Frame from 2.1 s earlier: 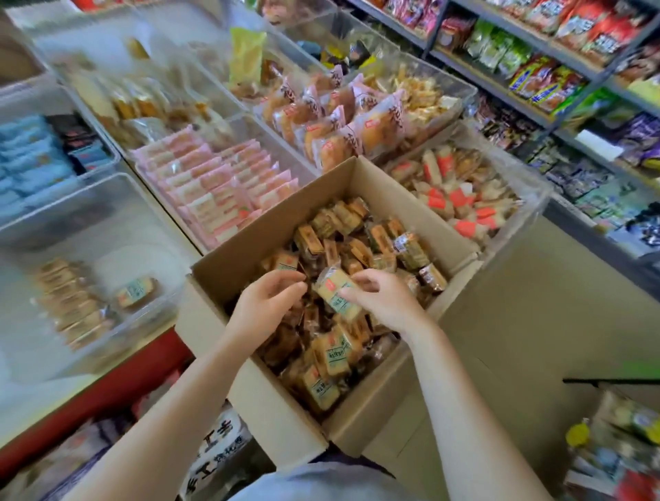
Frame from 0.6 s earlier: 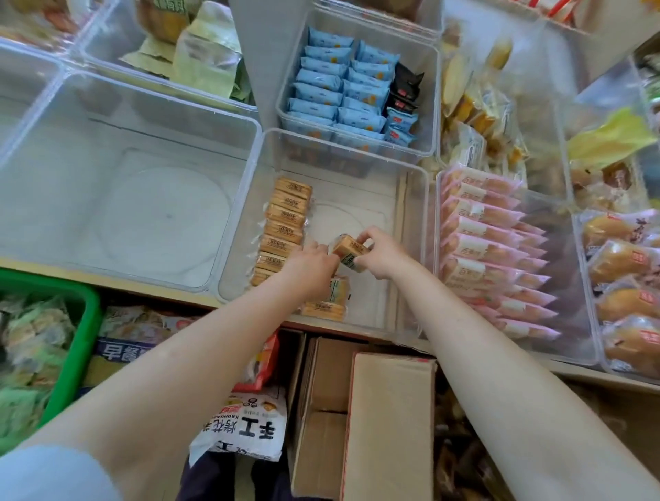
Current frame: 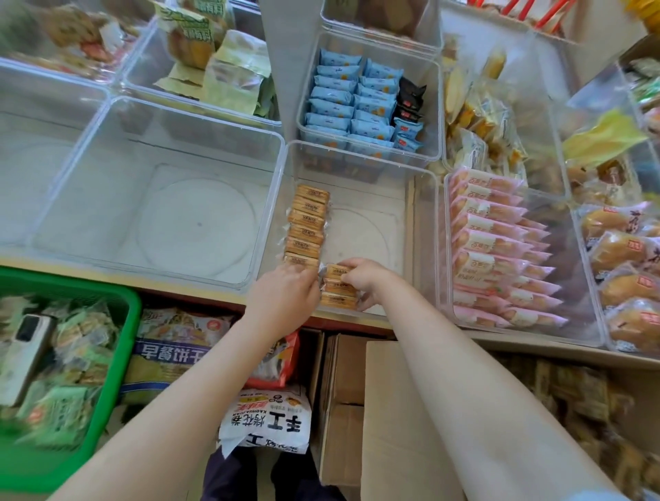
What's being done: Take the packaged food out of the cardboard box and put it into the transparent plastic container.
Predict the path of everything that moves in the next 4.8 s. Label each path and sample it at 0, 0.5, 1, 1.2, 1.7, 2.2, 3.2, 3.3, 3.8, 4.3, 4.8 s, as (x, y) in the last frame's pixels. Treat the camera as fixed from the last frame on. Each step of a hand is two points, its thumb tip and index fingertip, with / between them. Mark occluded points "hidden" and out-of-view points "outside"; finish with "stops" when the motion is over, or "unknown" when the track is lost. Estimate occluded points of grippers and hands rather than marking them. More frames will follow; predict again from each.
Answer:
wrapped golden cracker packet: hidden hidden (536, 470) (522, 458) (516, 438) (491, 316) (342, 257) stops
wrapped golden cracker packet: (506, 394) (506, 394) (506, 394) (506, 394) (506, 394) hidden hidden hidden (482, 380) (507, 367) (389, 261)
left hand: (314, 276)/(309, 285) (325, 288)/(333, 289) (509, 397)/(519, 345) (495, 390)/(512, 340) (525, 418)/(535, 358) (483, 276)/(492, 300) (328, 289)/(310, 304) (330, 286)/(317, 295) (468, 374)/(470, 324) (497, 370)/(502, 345) (395, 283)/(391, 264)
right hand: (348, 277)/(336, 267) (371, 275)/(365, 259) (566, 487)/(579, 475) (536, 465)/(545, 460) (543, 427)/(549, 422) (529, 325)/(500, 313) (360, 265)/(350, 245) (365, 262)/(363, 235) (513, 395)/(513, 373) (516, 394)/(544, 354) (405, 286)/(405, 270)

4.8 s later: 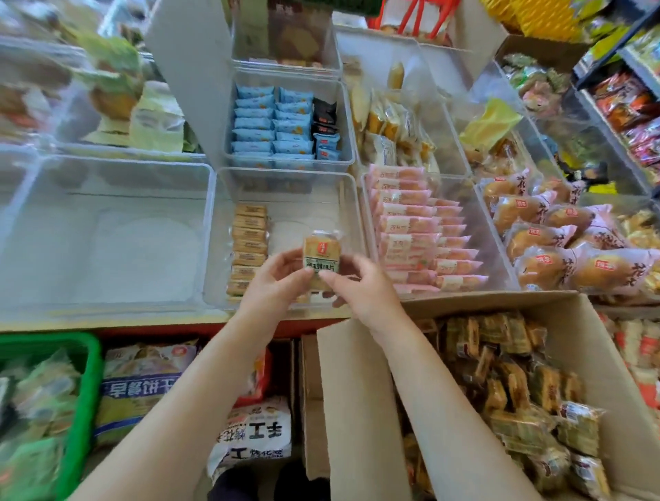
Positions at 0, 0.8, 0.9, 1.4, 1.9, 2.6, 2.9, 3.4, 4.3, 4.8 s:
wrapped golden cracker packet: (321, 255) (294, 250) stops
wrapped golden cracker packet: hidden hidden hidden hidden (486, 390) (347, 278) (306, 226) (290, 236) stops
left hand: (315, 269)/(312, 254) (273, 291)/(264, 297) (274, 289)/(268, 291) (437, 356)/(436, 322) (449, 375)/(467, 328) (313, 257)/(320, 273) (292, 292)/(278, 294) (297, 302)/(276, 297) (438, 354)/(445, 306) (435, 351)/(440, 315)
right hand: (323, 270)/(325, 257) (291, 258)/(293, 232) (294, 258)/(291, 239) (507, 430)/(527, 400) (508, 390)/(510, 389) (352, 264)/(351, 259) (306, 232)/(310, 217) (296, 240)/(294, 224) (514, 457)/(520, 449) (497, 463)/(500, 438)

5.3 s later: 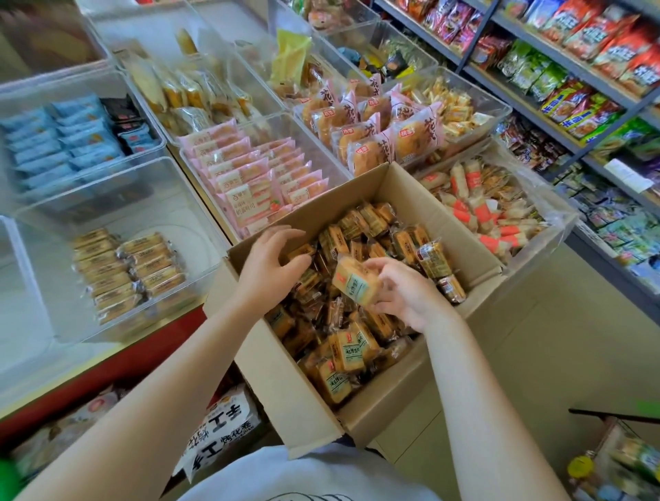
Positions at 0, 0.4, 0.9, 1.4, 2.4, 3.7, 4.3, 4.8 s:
wrapped golden cracker packet: (356, 280) (256, 240) (142, 212) (140, 233) stops
wrapped golden cracker packet: hidden hidden hidden hidden hidden (134, 209) (121, 224) (128, 220)
left hand: (309, 252)/(307, 231) (218, 231)/(229, 225) (112, 286)/(107, 287) (111, 288)/(111, 305) (295, 284)/(293, 301) (114, 284)/(111, 293) (116, 284)/(116, 299) (140, 273)/(147, 273)
right hand: (376, 275)/(361, 267) (257, 211)/(240, 234) (135, 217)/(137, 205) (142, 231)/(135, 220) (339, 342)/(345, 317) (145, 212)/(142, 198) (114, 216)/(143, 209) (171, 196)/(157, 201)

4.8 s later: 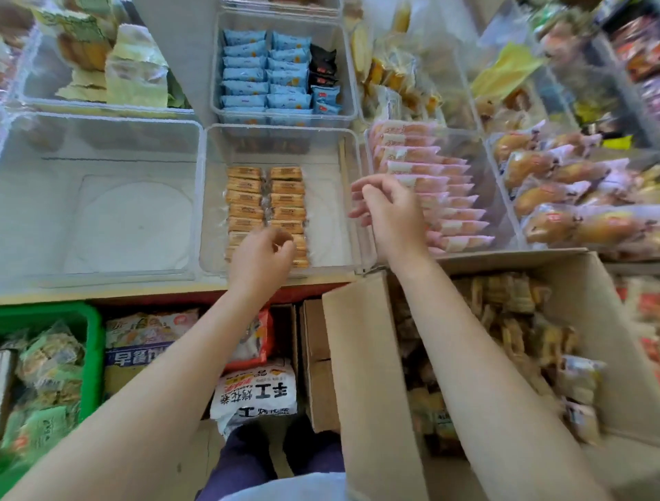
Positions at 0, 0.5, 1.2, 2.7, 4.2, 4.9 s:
wrapped golden cracker packet: hidden (424, 413) (424, 358) (328, 261) stops
wrapped golden cracker packet: hidden hidden hidden hidden (313, 220) (317, 238)
left hand: (290, 241)/(292, 241) (389, 311)/(383, 257) (392, 300)/(385, 253) (340, 291)/(339, 279) (289, 234)/(287, 223) (276, 262)/(275, 262)
right hand: (371, 190)/(356, 188) (437, 376)/(428, 372) (433, 359)/(435, 347) (432, 273)/(425, 271) (313, 219)/(317, 202) (329, 228)/(327, 215)

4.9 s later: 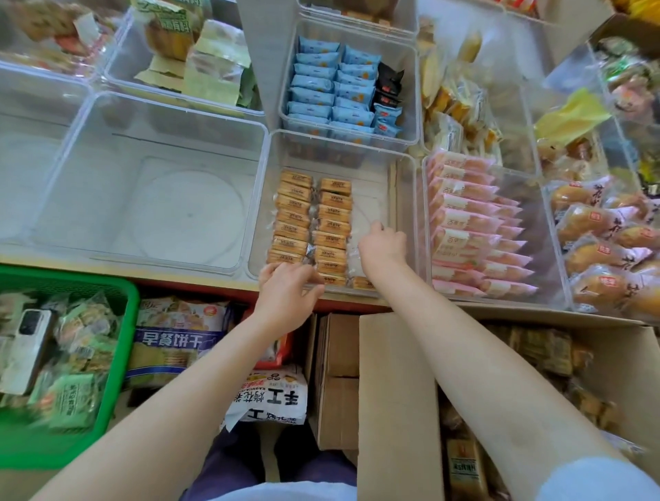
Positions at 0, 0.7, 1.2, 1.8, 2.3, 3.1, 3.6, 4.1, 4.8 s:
wrapped golden cracker packet: (361, 258) (368, 273) stops
wrapped golden cracker packet: hidden hidden hidden (460, 454) (483, 298) (364, 257) (371, 259) stops
left hand: (323, 279)/(321, 278) (325, 277)/(323, 278) (459, 361)/(429, 302) (426, 364)/(425, 299) (356, 294)/(351, 275) (341, 282)/(336, 279) (373, 291)/(366, 275) (432, 350)/(461, 293) (434, 345)/(461, 293)
right hand: (377, 252)/(376, 238) (372, 263)/(368, 263) (527, 345)/(507, 338) (464, 451)/(466, 435) (508, 306)/(493, 283) (374, 258)/(362, 253) (489, 282)/(470, 274) (503, 400)/(523, 392) (503, 364)/(520, 364)

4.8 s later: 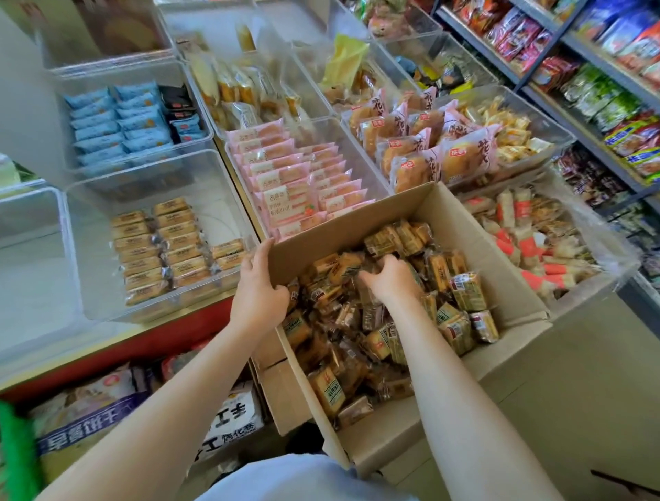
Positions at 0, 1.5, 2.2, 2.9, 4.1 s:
wrapped golden cracker packet: (369, 281) (216, 239) (223, 237) stops
wrapped golden cracker packet: hidden hidden hidden (294, 329) (212, 228)
left hand: (278, 285)/(271, 232) (195, 274)/(195, 289) (220, 265)/(218, 268) (269, 292)/(266, 258) (189, 261)/(183, 265)
right hand: (362, 270)/(381, 263) (217, 232)/(216, 234) (289, 206)/(278, 211) (299, 320)/(304, 316) (208, 214)/(211, 219)

